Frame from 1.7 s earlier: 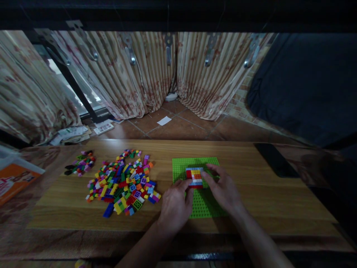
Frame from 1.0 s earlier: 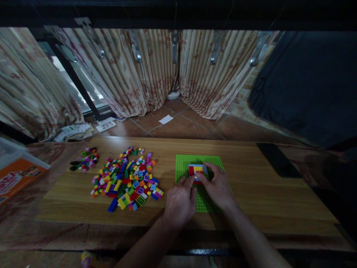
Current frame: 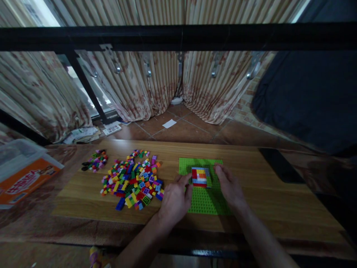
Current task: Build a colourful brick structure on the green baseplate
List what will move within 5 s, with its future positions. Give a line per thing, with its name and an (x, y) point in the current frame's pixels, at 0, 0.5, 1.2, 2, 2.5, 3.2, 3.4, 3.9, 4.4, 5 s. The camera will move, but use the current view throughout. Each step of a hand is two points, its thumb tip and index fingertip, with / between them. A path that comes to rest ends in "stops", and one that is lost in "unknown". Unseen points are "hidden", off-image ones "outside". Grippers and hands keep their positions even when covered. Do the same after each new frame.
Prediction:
dark green brick: hidden hidden hidden hidden hidden hidden hidden (160, 173) (179, 185) (204, 183)
left hand: (189, 185)/(192, 175) (155, 161)/(156, 157) (154, 175)/(162, 173) (157, 184)/(163, 186) (126, 168)/(131, 166) (136, 174)/(134, 174) (133, 172)/(134, 171) (163, 174)/(163, 171) (182, 187)/(182, 184) (185, 187)/(189, 188)
right hand: (216, 168)/(213, 166) (172, 202)/(169, 195) (170, 195)/(169, 188) (168, 197)/(170, 192) (167, 196)/(169, 193) (170, 196)/(168, 195) (170, 195)/(169, 195) (176, 189)/(173, 184) (180, 188)/(180, 185) (206, 186)/(204, 182)

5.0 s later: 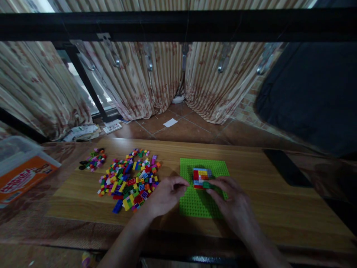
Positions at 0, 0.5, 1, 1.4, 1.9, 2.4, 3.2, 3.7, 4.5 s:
left hand: (187, 189)/(191, 189) (195, 188)/(199, 187) (199, 188)/(200, 188) (199, 188)/(198, 193) (198, 189)/(199, 190) (174, 173)/(177, 171) (164, 191)/(171, 182) (159, 187)/(169, 182) (166, 178)/(172, 176)
right hand: (209, 189)/(207, 184) (209, 187)/(208, 180) (208, 179)/(212, 174) (206, 180)/(209, 175) (206, 180)/(208, 174) (212, 176)/(211, 175) (180, 200)/(174, 188) (176, 199)/(173, 186) (176, 201)/(174, 188)

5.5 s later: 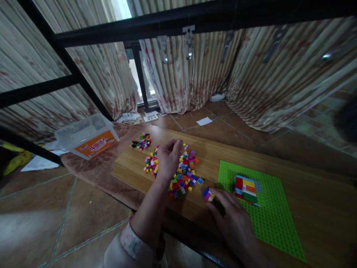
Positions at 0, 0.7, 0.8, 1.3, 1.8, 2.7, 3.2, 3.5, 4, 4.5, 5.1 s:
small light blue brick: (200, 181) (200, 181) (200, 181) (200, 181) (200, 181) (200, 181) (200, 181) (200, 181) (200, 181) (201, 178) (228, 180)
red brick: hidden hidden hidden hidden (200, 166) (219, 187) (214, 185) (207, 187) (198, 189) stops
left hand: (182, 141)/(185, 145) (179, 158)/(183, 155) (182, 160)/(184, 156) (184, 163)/(185, 161) (199, 171)/(202, 169) (223, 191)/(224, 189) (216, 183)/(219, 182) (204, 178)/(204, 182) (196, 179)/(202, 181) (200, 181)/(205, 182) (232, 182)/(233, 179)
right hand: (210, 202)/(209, 191) (211, 203)/(207, 191) (210, 203)/(207, 192) (211, 202)/(206, 195) (213, 201)/(207, 193) (219, 195)/(218, 189) (219, 196)/(217, 191) (211, 200)/(210, 188) (211, 199)/(207, 188) (209, 199)/(207, 189) (266, 188)/(259, 181)

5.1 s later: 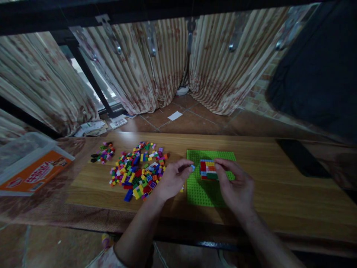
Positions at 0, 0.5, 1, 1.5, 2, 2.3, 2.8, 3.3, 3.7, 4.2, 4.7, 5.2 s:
small light blue brick: (192, 168) (202, 168) (203, 170) stops
left hand: (194, 170)/(196, 166) (204, 170)/(204, 167) (200, 169)/(201, 168) (201, 172)/(204, 169) (201, 173)/(202, 166) (201, 173)/(202, 167) (203, 179)/(207, 170) (199, 183)/(203, 169) (201, 182)/(204, 171) (199, 183)/(205, 168) (171, 159)/(175, 152) (162, 154)/(166, 151)
right hand: (218, 167)/(213, 162) (206, 173)/(203, 164) (205, 173)/(203, 169) (207, 172)/(206, 165) (214, 166)/(216, 159) (215, 166)/(218, 158) (218, 166)/(218, 158) (218, 165)/(217, 159) (218, 166)/(216, 160) (218, 166)/(217, 160) (218, 166)/(217, 160) (202, 181)/(197, 175)

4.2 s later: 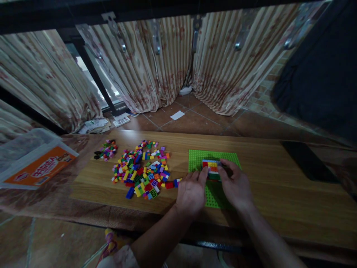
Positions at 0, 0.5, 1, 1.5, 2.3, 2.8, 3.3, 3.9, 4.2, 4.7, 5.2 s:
small lilac brick: hidden hidden hidden hidden hidden hidden hidden (168, 170) (180, 164) (196, 174) (205, 176)
left hand: (200, 183)/(207, 168) (173, 158)/(177, 151) (165, 153)/(169, 150) (160, 154)/(166, 152) (139, 148)/(142, 143) (132, 148)/(134, 143) (137, 149)/(139, 144) (166, 159)/(168, 154) (183, 167)/(185, 161) (199, 176)/(199, 172) (199, 177)/(202, 180)
right hand: (220, 166)/(219, 160) (220, 167)/(220, 161) (204, 181)/(199, 175) (181, 193)/(176, 180) (167, 203)/(159, 197) (157, 193)/(151, 187) (156, 192)/(149, 188) (172, 173)/(166, 170) (184, 169)/(180, 163) (197, 178)/(191, 168) (207, 178)/(203, 173)

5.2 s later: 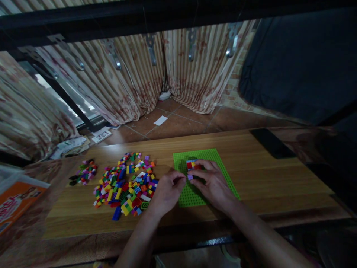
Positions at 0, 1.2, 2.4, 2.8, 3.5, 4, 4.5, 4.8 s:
block of joined blue, yellow and pink bricks: (170, 190) (170, 190) (170, 190) (170, 190) (172, 188) (178, 178) (183, 173) (186, 174)
left hand: (185, 180)/(189, 182) (190, 175)/(191, 179) (190, 176)/(191, 184) (163, 163)/(164, 173) (153, 163)/(157, 170) (171, 172)/(172, 177) (181, 177)/(182, 176) (185, 176)/(184, 178)
right hand: (192, 179)/(188, 175) (197, 171)/(196, 161) (197, 171)/(195, 161) (197, 167)/(195, 159) (172, 198)/(166, 185) (176, 188)/(174, 172) (184, 177)/(183, 171) (184, 176)/(183, 177)

